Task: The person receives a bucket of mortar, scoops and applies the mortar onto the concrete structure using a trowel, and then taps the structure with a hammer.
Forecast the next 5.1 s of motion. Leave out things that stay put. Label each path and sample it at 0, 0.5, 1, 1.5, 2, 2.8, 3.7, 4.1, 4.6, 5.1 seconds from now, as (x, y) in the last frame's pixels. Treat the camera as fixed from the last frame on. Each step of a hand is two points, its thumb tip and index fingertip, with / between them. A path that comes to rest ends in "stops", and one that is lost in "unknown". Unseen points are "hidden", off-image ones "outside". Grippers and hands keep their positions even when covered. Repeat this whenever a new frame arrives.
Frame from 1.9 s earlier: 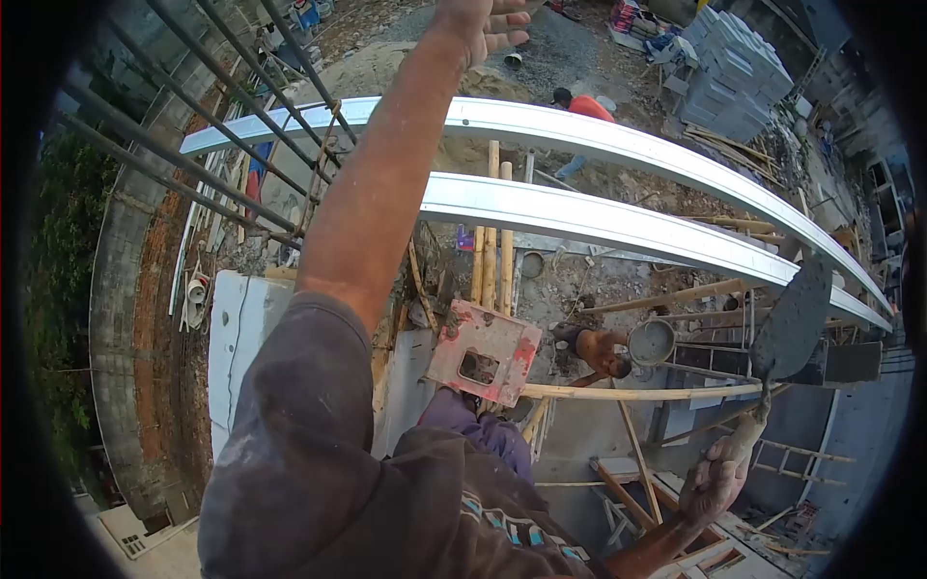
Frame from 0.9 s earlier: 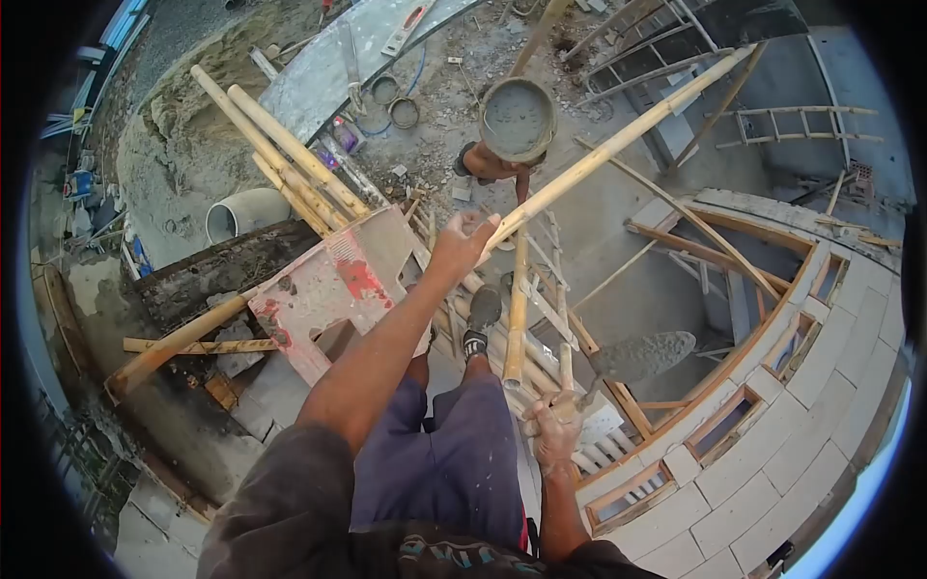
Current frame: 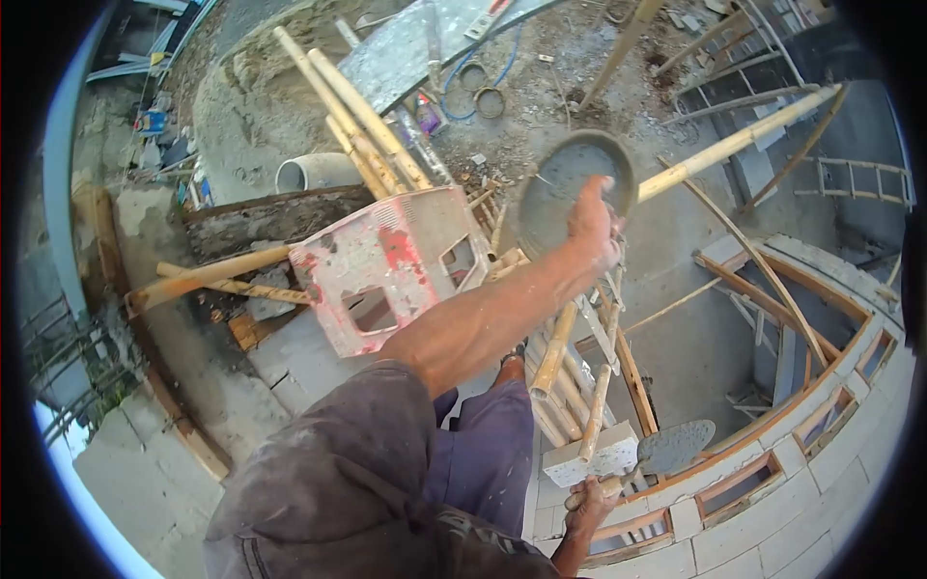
round mortar bucket: (577, 195) hidden (123, 479) (139, 443) (164, 406) (194, 394) hidden hidden hidden (147, 403)
wooden-handled trowel: (659, 457) (715, 429) (366, 416) (237, 295) (287, 315) (164, 403) (92, 418) (67, 380) (178, 321) (291, 298)
left hand: (604, 180)/(599, 194) (253, 569)/(255, 575) (159, 395)/(184, 407) (222, 392)/(250, 394) (234, 369)/(268, 358) (263, 364)/(284, 356) unknown
right hand: (590, 480)/(600, 477) (633, 475)/(655, 464) (428, 515)/(450, 480) (247, 326)/(245, 287) (303, 353)/(319, 329) (149, 456)/(162, 434) (71, 438)/(77, 433) (48, 376)/(51, 366) (156, 352)/(152, 299) (299, 311)/(315, 283)

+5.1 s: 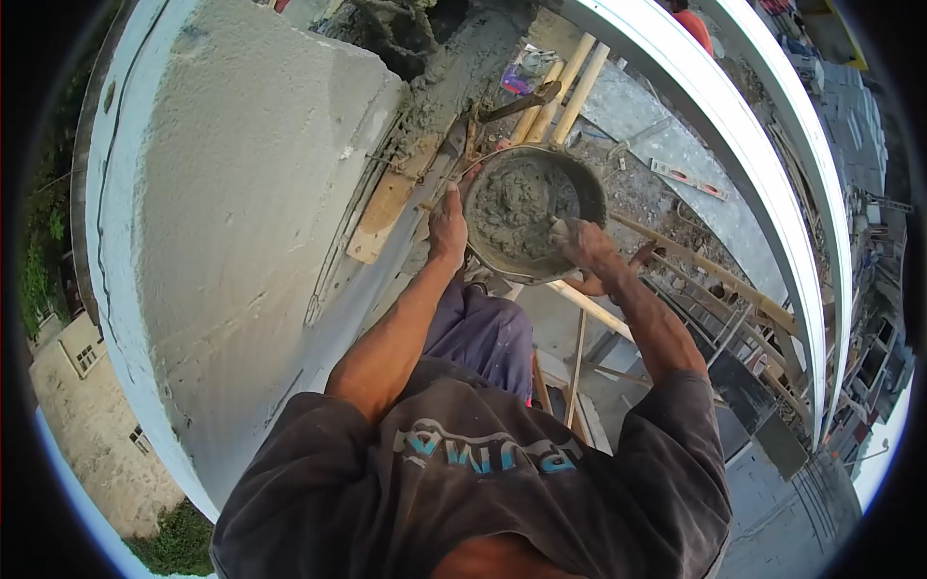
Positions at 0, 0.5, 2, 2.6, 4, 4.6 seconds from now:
wooden-handled trowel: (542, 214) (545, 235) (591, 222) (535, 242) (594, 45) (566, 236)
left hand: (451, 185)/(455, 193) (457, 199)/(463, 202) (432, 188)/(437, 193) (448, 192)/(453, 194) (436, 195)/(434, 195) (456, 194)/(464, 194)
right hand: (555, 240)/(566, 236) (564, 271)/(570, 267) (632, 277)/(640, 258) (555, 269)/(562, 260) (695, 116)/(723, 166) (584, 256)/(587, 251)

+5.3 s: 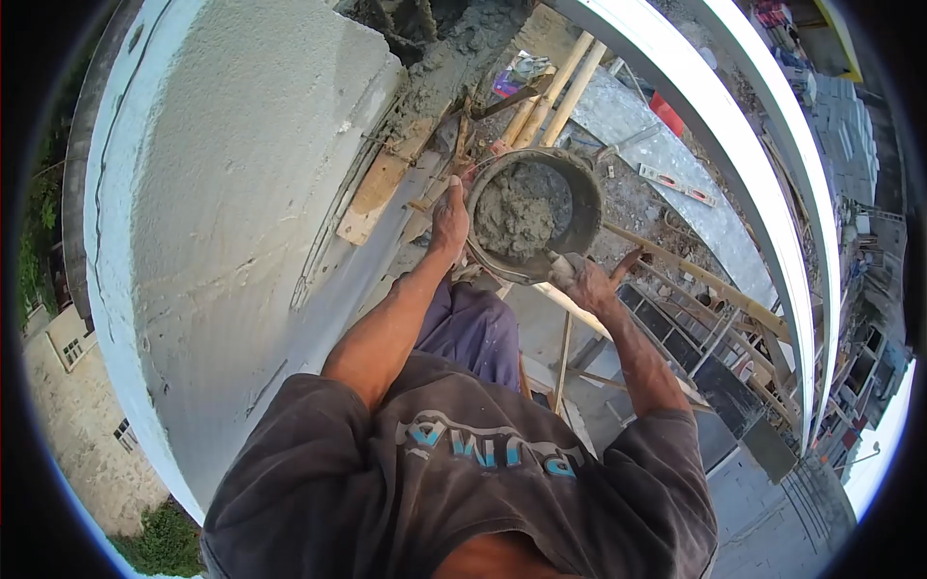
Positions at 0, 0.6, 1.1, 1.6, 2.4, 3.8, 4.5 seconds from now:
wooden-handled trowel: (533, 239) (619, 167) (631, 95) (561, 216) (546, 238) (583, 227) (539, 225)
left hand: (455, 176)/(457, 185) (443, 189)/(434, 175) (430, 179)/(436, 187) (469, 181)/(471, 182) (457, 182)/(460, 185) (489, 203)/(484, 198) (477, 169)/(477, 171)
right hand: (553, 276)/(563, 266) (700, 258)/(719, 271) (703, 191)/(715, 179) (575, 238)/(583, 230) (572, 276)/(584, 265) (595, 242)/(605, 237) (555, 250)/(567, 246)

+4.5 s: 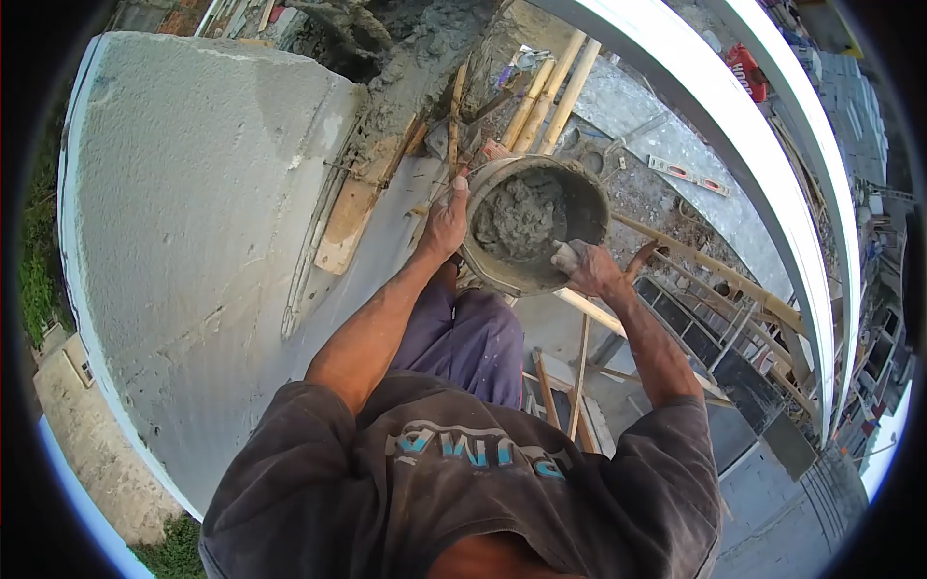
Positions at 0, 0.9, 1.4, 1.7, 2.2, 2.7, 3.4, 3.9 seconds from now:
round mortar bucket: (532, 224) (506, 220) (504, 223) (517, 222) (533, 240) (527, 230) (532, 233) (511, 224)
wooden-handled trowel: (537, 233) (588, 241) outside (621, 193) (568, 262) (523, 248) (542, 267) (616, 318)
left hand: (463, 181)/(466, 180) (425, 194)/(425, 187) (419, 195)/(421, 189) (433, 190)/(438, 200) (472, 211)/(480, 213) (451, 188)/(465, 182) (446, 206)/(455, 209) (422, 200)/(436, 218)
right hand: (555, 261)/(569, 254) (684, 380)/(727, 393) outside (683, 291)/(700, 265) (580, 276)/(590, 273) (535, 272)/(547, 276) (572, 300)/(581, 297) (660, 389)/(670, 392)

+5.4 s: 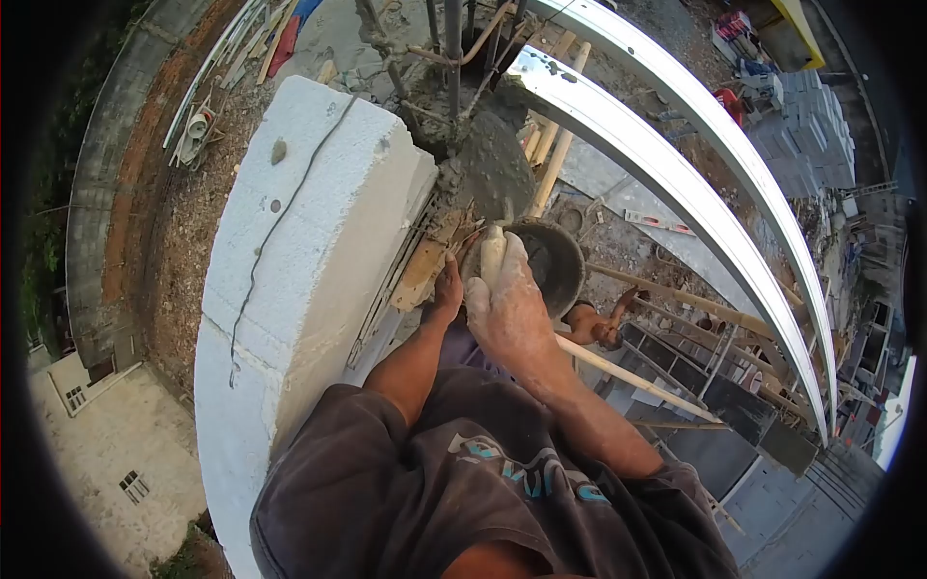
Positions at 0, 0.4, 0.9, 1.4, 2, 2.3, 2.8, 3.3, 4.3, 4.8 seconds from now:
round mortar bucket: (532, 271) (529, 274) (543, 283) (542, 280) (515, 275) (517, 276) (519, 273) (536, 271) (539, 277) (511, 275)
wooden-handled trowel: (494, 195) (577, 263) (550, 299) (533, 295) (600, 291) (509, 138) (479, 118) (584, 279) (541, 292) (601, 301)
left hand: (450, 257)/(457, 259) (471, 251)/(473, 256) (494, 258)/(496, 261) (483, 256)/(489, 257) (445, 258)/(452, 264) (442, 262)/(444, 264) (453, 269)/(444, 273) (497, 272)/(488, 257) (497, 267)/(487, 264) (467, 279)/(454, 293)
right hand: (475, 280)/(505, 231) (595, 324)/(602, 306) (568, 315)/(574, 309) (551, 324)/(554, 317) (644, 339)/(651, 348) (536, 180)/(566, 166) (505, 159)/(508, 155) (607, 320)/(619, 310) (558, 325)/(560, 313) (643, 350)/(649, 357)

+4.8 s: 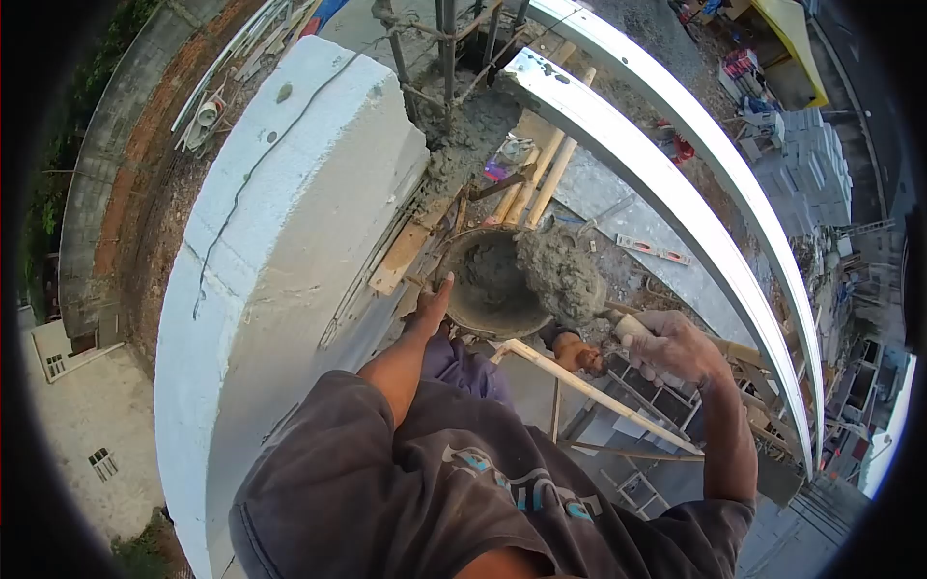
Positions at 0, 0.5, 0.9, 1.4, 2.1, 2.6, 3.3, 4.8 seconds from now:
round mortar bucket: (497, 281) (500, 280) (501, 279) (525, 267) (551, 321) (551, 317) (505, 297) (542, 330)
wooden-handled trowel: (582, 291) (511, 102) (504, 105) (566, 186) (557, 339) (563, 347) (515, 120) (560, 318)
left hand: (452, 280)/(438, 295) (456, 280)/(437, 300) (455, 276)/(435, 288) (492, 262)/(468, 253) (565, 314)/(552, 301) (499, 285)/(493, 257) (466, 283)/(458, 252) (524, 319)/(520, 295)
right hand: (625, 342)/(632, 353) (556, 152)/(558, 145) (552, 142)/(537, 123) (603, 268)/(598, 249) (559, 352)/(561, 340) (595, 386)/(600, 392) (536, 136)/(567, 164) (569, 345)/(577, 325)

